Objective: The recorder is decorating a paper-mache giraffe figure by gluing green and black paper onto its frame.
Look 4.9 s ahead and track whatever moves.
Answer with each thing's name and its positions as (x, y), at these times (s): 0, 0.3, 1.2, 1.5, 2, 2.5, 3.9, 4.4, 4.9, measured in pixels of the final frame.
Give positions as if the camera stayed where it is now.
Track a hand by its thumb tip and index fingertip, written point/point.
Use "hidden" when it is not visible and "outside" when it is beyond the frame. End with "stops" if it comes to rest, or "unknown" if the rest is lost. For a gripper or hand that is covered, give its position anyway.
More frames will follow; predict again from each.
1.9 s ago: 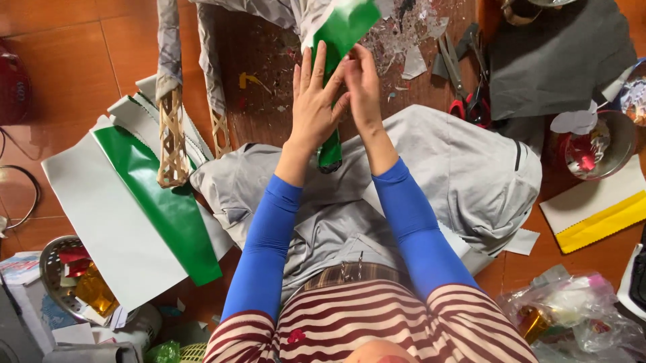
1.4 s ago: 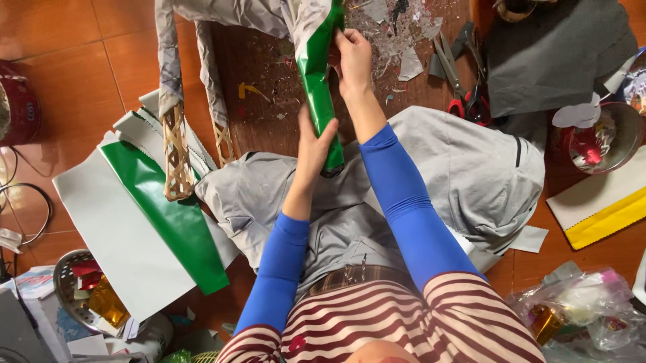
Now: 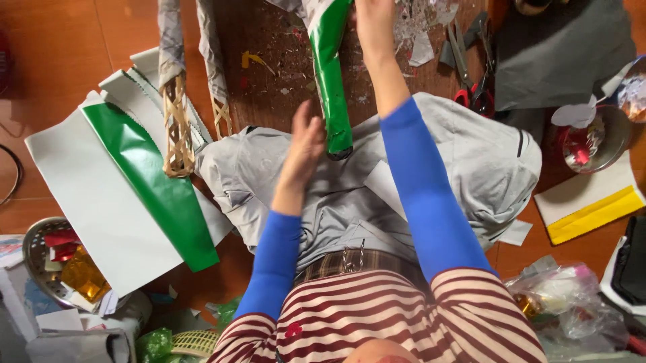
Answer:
black paper square: (560, 58) (560, 58) (550, 102) (527, 88) (570, 89) (332, 142) (260, 138) (216, 113) (241, 113)
left hand: (312, 119)/(308, 105) (204, 151)/(204, 136) (302, 131)/(300, 121) (301, 128)/(302, 122) (316, 132)/(316, 122) (322, 144)/(319, 124) (249, 138)/(265, 130) (233, 135)/(256, 121) (277, 119)/(267, 112)

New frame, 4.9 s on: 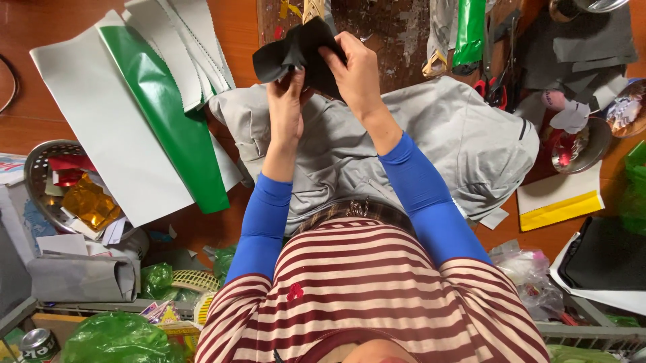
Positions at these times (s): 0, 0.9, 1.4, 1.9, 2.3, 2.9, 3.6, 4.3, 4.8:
paper-mache giraffe figure on bamboo frame: (317, 10) (325, 18) (317, 26) (315, 32) (318, 31) (330, 46) outside outside outside
black paper square: (303, 55) (325, 66) (330, 80) (322, 80) (319, 76) (328, 86) (354, 98) (352, 95) (363, 98)
long green paper strip with white back: (418, 187) (418, 187) (418, 187) (418, 187) (418, 187) (418, 187) (409, 177) (509, 109) (540, 76)
left hand: (299, 71)/(289, 60) (317, 45)/(294, 27) (330, 49)/(319, 32) (332, 56)/(327, 47) (326, 49)/(329, 50) (331, 63)/(334, 50) (324, 56)/(333, 53) (327, 57)/(334, 52) (332, 65)/(340, 58)
right hand: (323, 49)/(333, 49) (326, 45)/(333, 45) (354, 40)/(345, 43) (332, 86)/(338, 89) (336, 72)/(338, 59) (364, 88)/(362, 76) (413, 160)/(419, 164) (531, 95)/(531, 102) unknown

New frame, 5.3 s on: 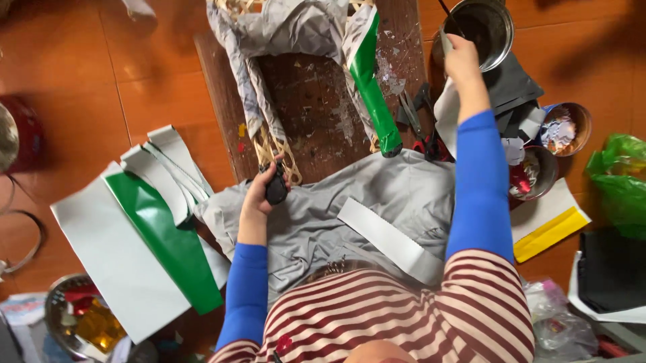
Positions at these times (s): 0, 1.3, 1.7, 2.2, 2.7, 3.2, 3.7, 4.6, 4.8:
paper-mache giraffe figure on bamboo frame: (291, 28) (262, 153) (262, 153) (270, 151) (262, 150) (263, 147) (253, 146) (248, 135) (250, 135)
black paper square: (276, 186) (235, 212) stops
long green paper strip with white back: (446, 111) (266, 177) (272, 171) (280, 172) (292, 166) (290, 179) (216, 198) (264, 163) (268, 163)
left hand: (271, 162)/(282, 155) (240, 176)/(247, 180) (244, 173)/(252, 178) (259, 178)/(260, 167) (280, 176)/(260, 163) (266, 180)/(254, 164) (239, 134)/(232, 133) (273, 176)/(253, 163) (274, 174)/(258, 163)
right hand: (447, 47)/(441, 32) (286, 188)/(285, 203) (287, 169)/(286, 166) (287, 169)/(285, 167) (293, 169)/(290, 180) (260, 166)/(258, 166) (253, 187)/(266, 158) (281, 167)/(279, 173) (254, 166)/(258, 163)

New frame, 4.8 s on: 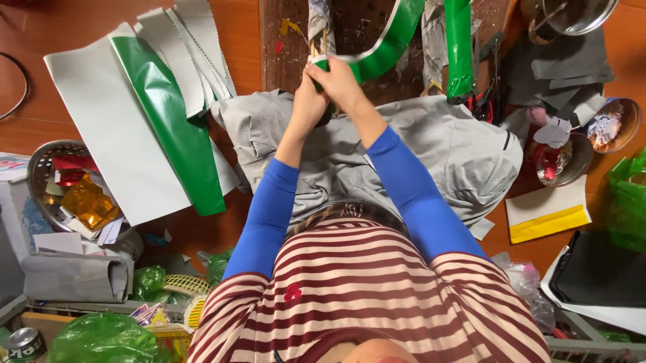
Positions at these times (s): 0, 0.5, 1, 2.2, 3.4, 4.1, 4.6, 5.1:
paper-mache giraffe figure on bamboo frame: (320, 22) (320, 15) (310, 28) outside outside outside outside outside
long green paper strip with white back: (373, 63) (354, 52) (311, 6) (321, 71) (355, 33) (322, 69) (338, 5) (338, 9)
left hand: (329, 83)/(312, 63) (324, 92)/(276, 54) (358, 33)/outside (336, 76)/(307, 37) (332, 54)/(305, 21) (307, 27)/outside (325, 7)/outside (331, 22)/outside
right hand: (313, 65)/(315, 63) (312, 61)/(307, 60) (322, 72)/(330, 48) (310, 43)/(305, 40) (338, 45)/(336, 58) (308, 23)/(311, 6) (337, 9)/(333, 8) (344, 22)/(341, 32)

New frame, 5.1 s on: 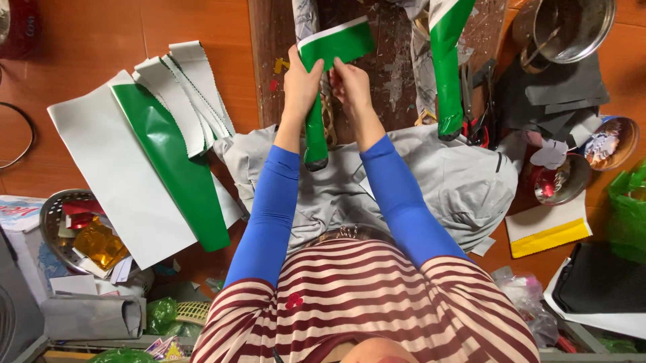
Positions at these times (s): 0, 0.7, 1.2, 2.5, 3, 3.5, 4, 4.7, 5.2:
paper-mache giraffe figure on bamboo frame: (306, 15) outside outside outside (356, 3) (308, 26) (319, 11) outside outside
long green paper strip with white back: (328, 48) (320, 95) (316, 95) (311, 86) (322, 97) (320, 98) (315, 98) (300, 74) (301, 93)
long wooden glue stick: (545, 43) (545, 43) hidden (552, 50) (364, 46) (317, 62) (535, 30) outside outside
left hand: (323, 60)/(299, 42) (321, 66)/(273, 29) (305, 14)/(310, 20) (317, 13)/(316, 4) (291, 35)/(285, 9) (288, 46)/(273, 9) (290, 33)/outside outside (294, 28)/(267, 8)
right hand: (334, 59)/(333, 67) (308, 30)/(300, 34) (428, 74)/(429, 58) (531, 85)/(523, 80) (396, 87)/(394, 75) (351, 78)/(345, 62) (556, 42)/(541, 36) (302, 20)/(301, 20) (304, 17)/(309, 6)

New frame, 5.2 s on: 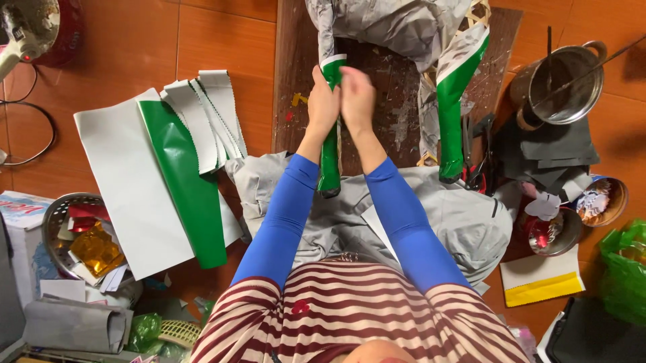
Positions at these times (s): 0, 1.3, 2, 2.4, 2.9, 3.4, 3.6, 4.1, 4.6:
paper-mache giraffe figure on bamboo frame: (394, 22) outside (493, 90) (421, 128) stops
black paper square: (329, 193) (440, 198) hidden hidden hidden hidden hidden hidden hidden
long green paper strip with white back: (330, 136) (440, 123) (390, 136) (390, 136) (390, 136) (390, 136) hidden hidden hidden
black paper square: (557, 143) (557, 143) (559, 165) (590, 166) (431, 182) (390, 180) (390, 180) (386, 184) (393, 161)
left hand: (337, 82)/(317, 63) (369, 145)/(371, 133) (382, 141)/(387, 140) (368, 182)/(374, 185) (395, 182)/(395, 179) (360, 174)/(366, 165) (358, 172)/(359, 161) (364, 170)/(379, 173) (392, 177)/(383, 164)
right hand: (349, 75)/(354, 66) (480, 171)/(459, 131) (539, 161)/(529, 164) (562, 165)/(558, 170) (403, 216)/(407, 206) (410, 179)/(403, 173) (415, 179)/(412, 172) (422, 204)/(427, 172) (412, 163)/(418, 165)

